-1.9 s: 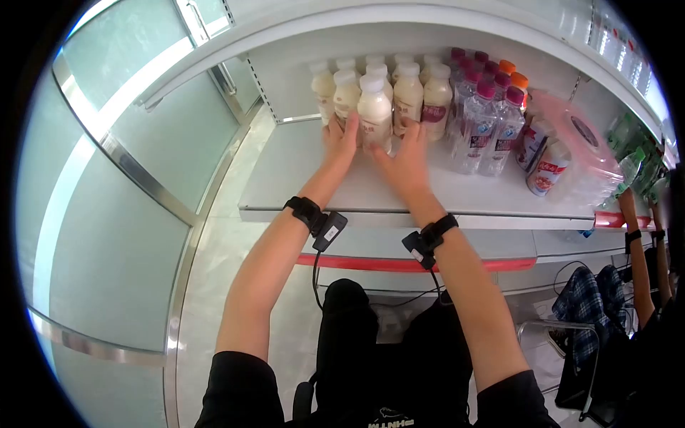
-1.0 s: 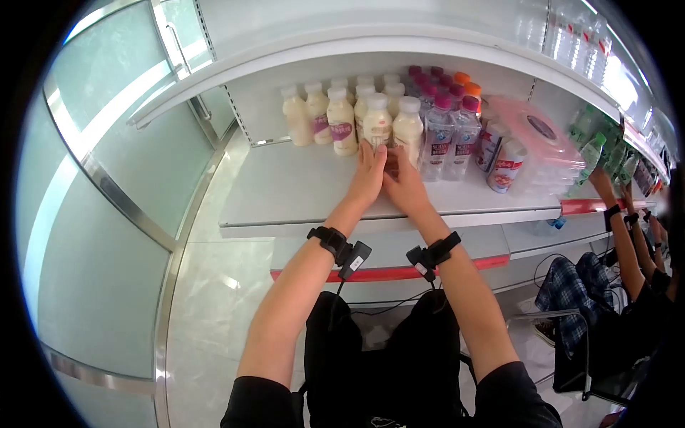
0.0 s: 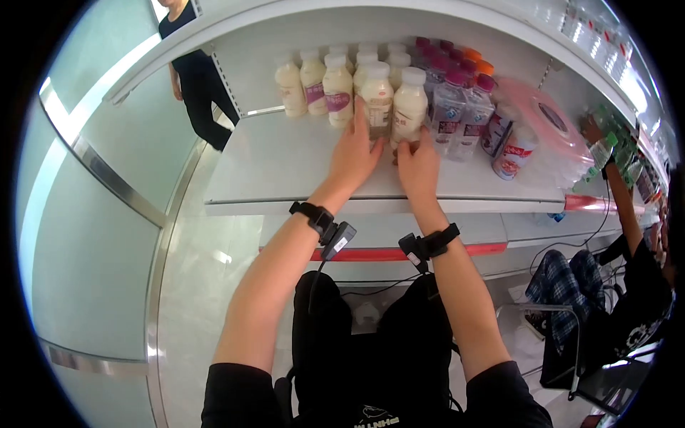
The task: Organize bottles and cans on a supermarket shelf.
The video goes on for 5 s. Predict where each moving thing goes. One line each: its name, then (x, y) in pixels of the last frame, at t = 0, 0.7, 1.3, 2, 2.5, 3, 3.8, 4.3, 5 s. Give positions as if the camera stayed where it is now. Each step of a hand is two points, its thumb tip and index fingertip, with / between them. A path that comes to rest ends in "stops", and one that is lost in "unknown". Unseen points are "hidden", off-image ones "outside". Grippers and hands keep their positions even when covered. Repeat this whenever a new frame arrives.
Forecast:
cream milk drink bottle with white cap: (290, 87) (290, 87) (290, 87) (290, 83) (314, 124) (410, 121) (415, 122) (409, 122) (406, 121)
left hand: (383, 136)/(355, 95) (383, 131)/(366, 105) (378, 131)/(357, 105) (305, 89)/(285, 77) (330, 141)/(316, 122) (395, 160)/(390, 144) (370, 116)/(352, 101) (378, 127)/(361, 117) (401, 150)/(386, 133)
right hand: (403, 139)/(416, 126) (395, 138)/(414, 134) (393, 145)/(413, 120) (393, 151)/(395, 148) (391, 146)/(392, 147) (403, 157)/(408, 149) (413, 151)/(420, 157) (406, 151)/(419, 147) (410, 158)/(418, 139)

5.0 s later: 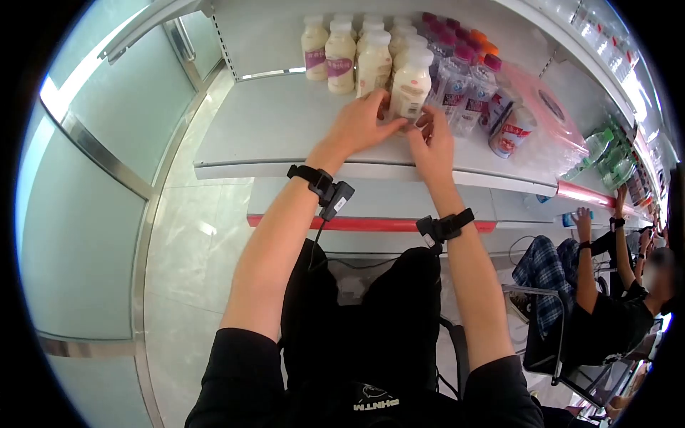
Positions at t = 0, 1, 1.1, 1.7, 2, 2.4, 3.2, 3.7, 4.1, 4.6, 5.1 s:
cream milk drink bottle with white cap: (410, 89) (412, 87) (412, 85) (382, 84) (324, 65) (319, 56) (297, 53) (295, 32) stops
cream milk drink bottle with white cap: (374, 67) (374, 67) (374, 67) (374, 67) (374, 67) (374, 67) (364, 66) (318, 68) (303, 68) (307, 69) (319, 70)
cream milk drink bottle with white cap: (405, 56) (405, 56) (405, 56) (405, 56) (405, 56) (405, 56) (405, 56) (405, 56) (408, 71) (370, 71) (355, 72)
left hand: (403, 117)/(388, 100) (400, 116)/(391, 103) (400, 116)/(389, 102) (375, 123)/(364, 105) (321, 99)/(312, 83) (304, 82)/(299, 71) (304, 75)/(299, 68) (334, 91)/(311, 70) (319, 79)/(287, 56) (328, 84)/(296, 59) (334, 87)/(313, 69)
right hand: (411, 126)/(420, 108) (410, 119)/(425, 108) (410, 118)/(425, 106) (405, 131)/(401, 118) (406, 132)/(402, 123) (402, 135)/(400, 128) (368, 98)/(395, 70) (356, 117)/(360, 94) (388, 94)/(421, 76) (364, 104)/(384, 84) (361, 106)/(377, 79)

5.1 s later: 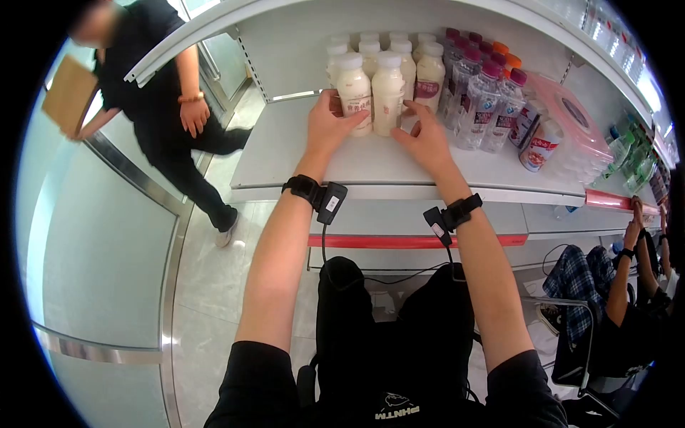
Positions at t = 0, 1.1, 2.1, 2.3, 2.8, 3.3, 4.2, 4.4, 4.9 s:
cream milk drink bottle with white cap: (335, 66) (335, 66) (335, 66) (335, 66) (335, 66) (335, 66) (333, 77) (324, 96) (395, 97)
cream milk drink bottle with white cap: (387, 94) (401, 103) (424, 97) (424, 96) (424, 90) stops
left hand: (368, 109)/(345, 90) (371, 115)/(353, 97) (369, 113)/(348, 100) (365, 112)/(342, 99) (362, 113)/(343, 92) (349, 98)/(338, 90) (343, 97)/(331, 78) (332, 118)/(319, 102) (387, 135)/(378, 119)
right hand: (395, 127)/(408, 99) (390, 123)/(424, 103) (410, 122)/(440, 108) (413, 118)/(439, 108) (415, 119)/(426, 107) (409, 119)/(412, 120) (403, 119)/(407, 124) (404, 119)/(407, 125) (399, 124)/(406, 120)

